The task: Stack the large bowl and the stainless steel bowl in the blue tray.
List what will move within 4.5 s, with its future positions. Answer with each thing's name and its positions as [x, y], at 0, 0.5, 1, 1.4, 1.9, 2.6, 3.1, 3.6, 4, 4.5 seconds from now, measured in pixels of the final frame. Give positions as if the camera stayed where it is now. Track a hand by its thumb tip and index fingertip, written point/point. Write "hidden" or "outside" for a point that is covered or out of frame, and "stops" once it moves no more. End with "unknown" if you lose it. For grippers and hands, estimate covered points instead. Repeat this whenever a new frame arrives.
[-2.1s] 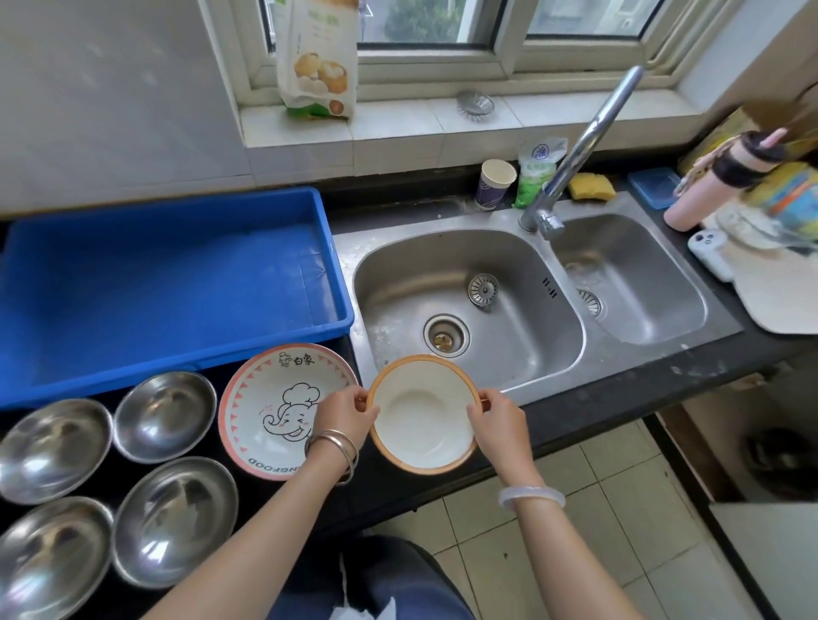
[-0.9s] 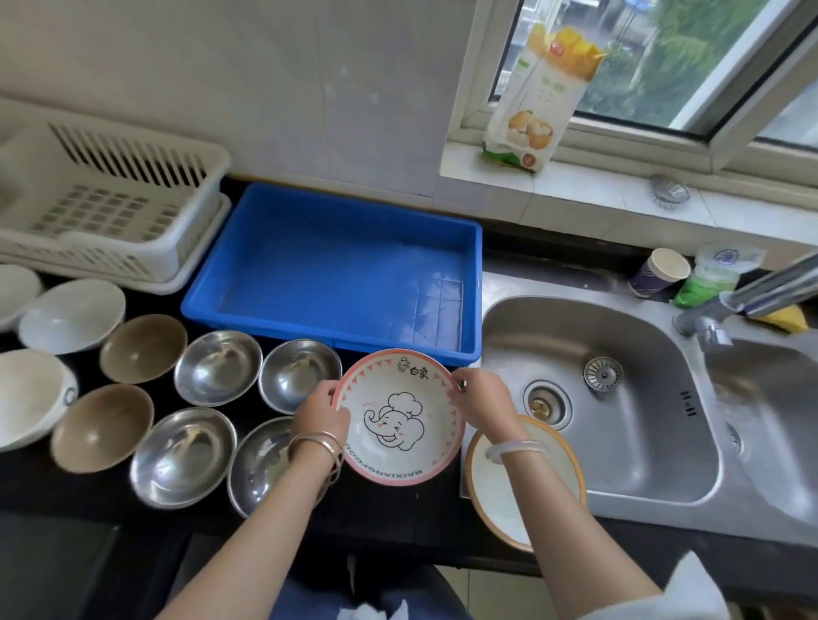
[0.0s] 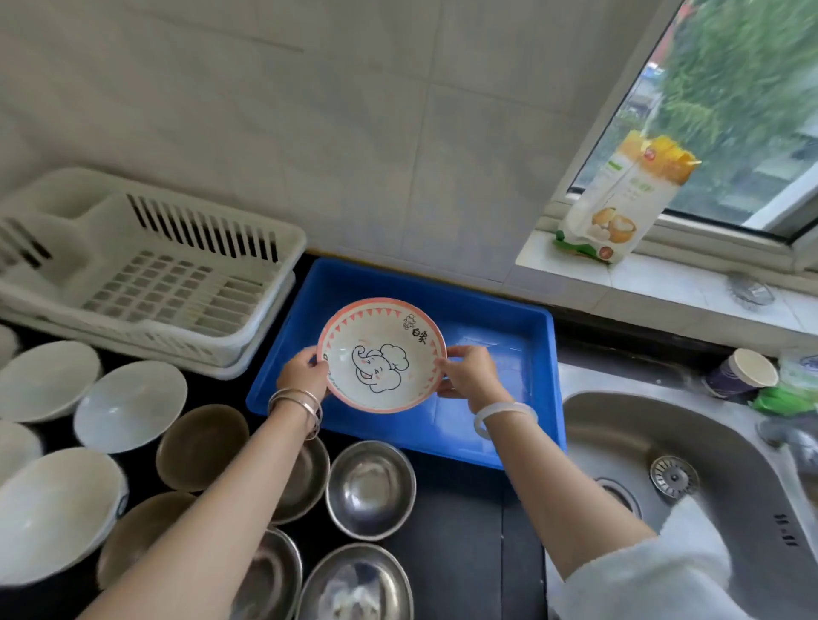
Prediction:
pink-rimmed elephant bowl: [382, 355] [358, 355] [349, 332] [349, 316] [352, 314] [354, 339] stops
orange-rimmed white bowl: outside outside outside outside outside outside outside [552, 489] [415, 345] [363, 309]
left hand: [324, 363]/[332, 351] [315, 360]/[320, 344] [316, 356]/[318, 348] [319, 341]/[320, 337] [321, 346]/[319, 338] [537, 525]/[541, 514] [576, 616]/[578, 572] [510, 462]/[506, 470] [362, 350]/[365, 342] [318, 316]/[323, 305]
right hand: [441, 362]/[436, 355] [410, 369]/[409, 362] [397, 349]/[389, 347] [393, 338]/[391, 336] [401, 332]/[388, 335] [622, 513]/[605, 501] outside/[684, 617] [632, 508]/[626, 484] [469, 346]/[469, 335] [410, 316]/[396, 312]

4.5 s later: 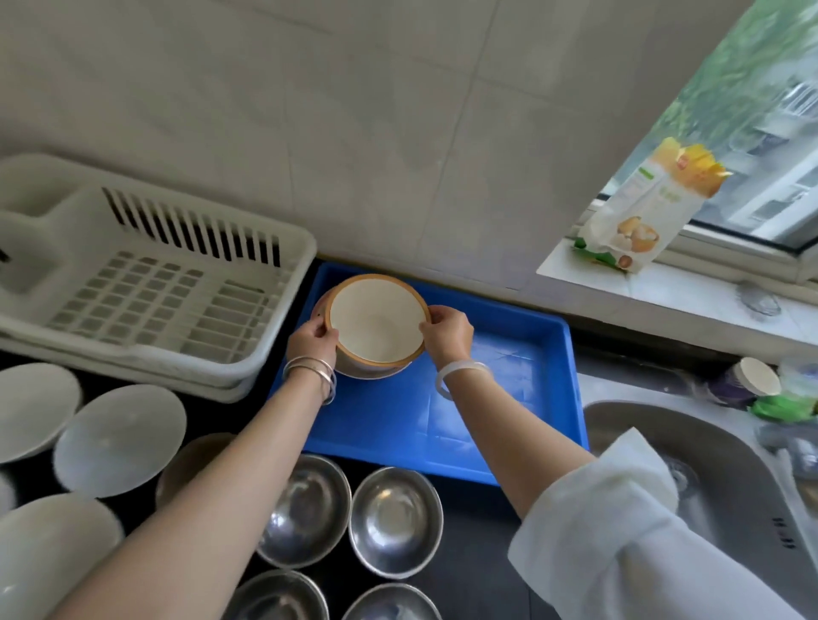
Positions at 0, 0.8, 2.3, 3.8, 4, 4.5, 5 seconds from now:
stainless steel bowl: [396, 522] [396, 522] [445, 539] [480, 437] [478, 399] [467, 379] [461, 343]
stainless steel bowl: [391, 605] [391, 605] [416, 611] [475, 486] [471, 442] [461, 415] [456, 377]
left hand: [331, 331]/[335, 318] [329, 339]/[324, 323] [384, 566]/[380, 555] [434, 424]/[433, 414] [438, 395]/[440, 384] [434, 386]/[431, 376] [436, 362]/[435, 359]
right hand: [431, 330]/[415, 326] [418, 331]/[414, 325] [489, 531]/[476, 542] [521, 426]/[511, 433] [516, 398]/[501, 405] [498, 391]/[484, 388] [490, 357]/[480, 355]

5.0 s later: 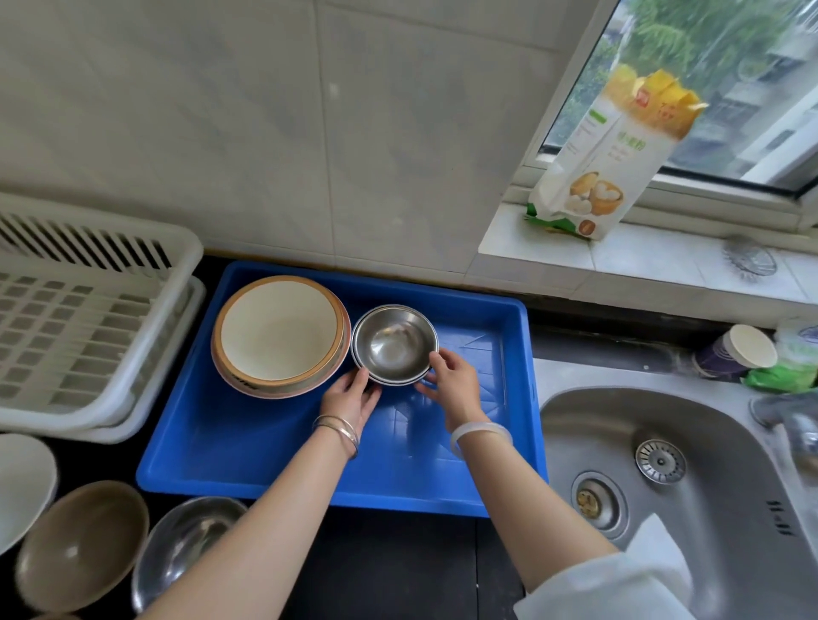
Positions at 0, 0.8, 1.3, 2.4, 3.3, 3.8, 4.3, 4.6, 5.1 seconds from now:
stainless steel bowl: [183, 547] [183, 547] [183, 547] [255, 567] [270, 604] [296, 513] [401, 348] [400, 319] [397, 324]
stainless steel bowl: outside outside outside outside outside outside [403, 398] [403, 355] [400, 355]
left hand: [366, 368]/[370, 362] [366, 372]/[361, 364] [271, 530]/[269, 503] outside/[186, 617] outside/[219, 596] [234, 531]/[240, 510] [357, 365]/[347, 342] [369, 336]/[362, 314] [371, 341]/[360, 314]
right hand: [432, 355]/[423, 352] [433, 347]/[419, 343] [351, 492]/[332, 507] [314, 553]/[298, 572] [311, 580]/[318, 566] [347, 484]/[338, 486] [443, 346]/[432, 343] [442, 321]/[425, 324] [435, 328]/[426, 327]

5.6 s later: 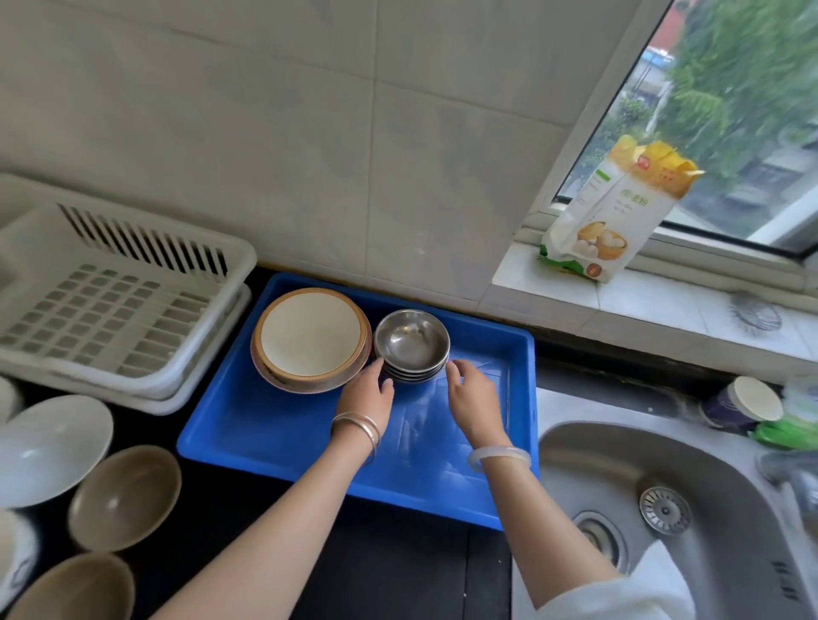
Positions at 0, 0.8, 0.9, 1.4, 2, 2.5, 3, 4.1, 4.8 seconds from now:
small brown bowl: [124, 497] [124, 497] [124, 497] [110, 507] [95, 615] [142, 545] [404, 432] [488, 367] [489, 362]
small brown bowl: [74, 591] [74, 591] [74, 591] [102, 613] outside [166, 588] [406, 470] [481, 395] [483, 391]
left hand: [385, 374]/[380, 351] outside outside outside outside [87, 585]/[83, 561] [367, 440]/[369, 424] [465, 382]/[465, 368] [467, 382]/[462, 371]
right hand: [451, 362]/[446, 367] [184, 522]/[199, 507] [166, 510]/[184, 503] [176, 502]/[155, 520] [144, 578]/[149, 545] [188, 522]/[187, 506] [435, 444]/[416, 437] [504, 389]/[495, 376] [505, 384]/[498, 379]

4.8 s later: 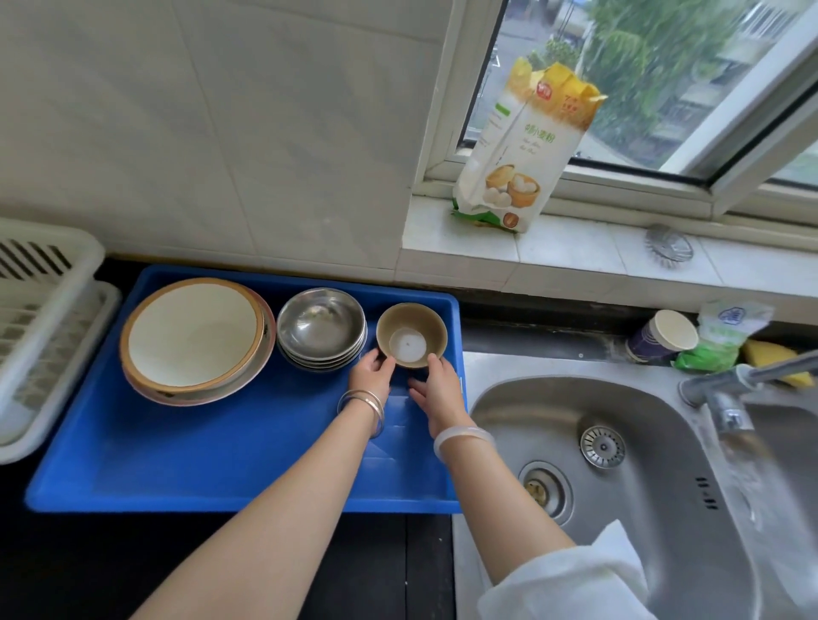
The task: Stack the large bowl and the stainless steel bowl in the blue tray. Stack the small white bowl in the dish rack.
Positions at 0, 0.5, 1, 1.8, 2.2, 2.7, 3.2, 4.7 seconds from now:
left hand: [390, 359]/[386, 347] [300, 430]/[305, 415] outside outside outside outside outside outside
right hand: [429, 356]/[424, 351] [362, 417]/[342, 417] outside outside outside outside outside outside

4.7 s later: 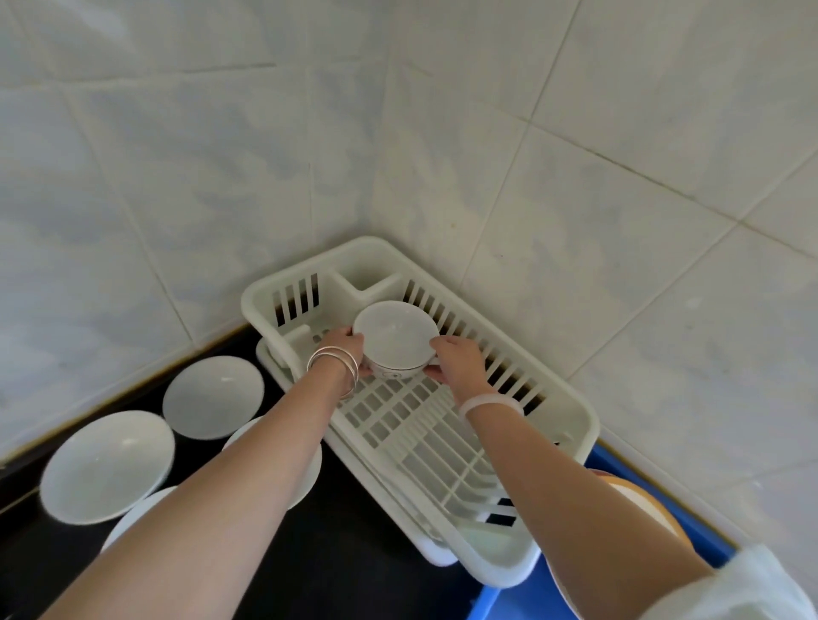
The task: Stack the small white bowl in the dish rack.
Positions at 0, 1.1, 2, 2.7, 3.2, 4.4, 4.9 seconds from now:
small white bowl: [279, 463] [279, 463] [273, 470] [151, 563] [172, 548] [473, 412] [486, 411]
small white bowl: [134, 516] [134, 516] [181, 552] [177, 603] [185, 606] [472, 457] [483, 453]
left hand: [360, 338]/[364, 330] [327, 384]/[342, 370] [130, 618]/[102, 569] [59, 597]/[108, 567] [110, 589]/[116, 552] [432, 423]/[441, 405] [456, 418]/[455, 404]
right hand: [433, 345]/[426, 348] [416, 377]/[394, 376] [298, 504]/[297, 492] [217, 549]/[202, 563] [223, 546]/[223, 528] [498, 387]/[501, 412] [506, 385]/[509, 404]

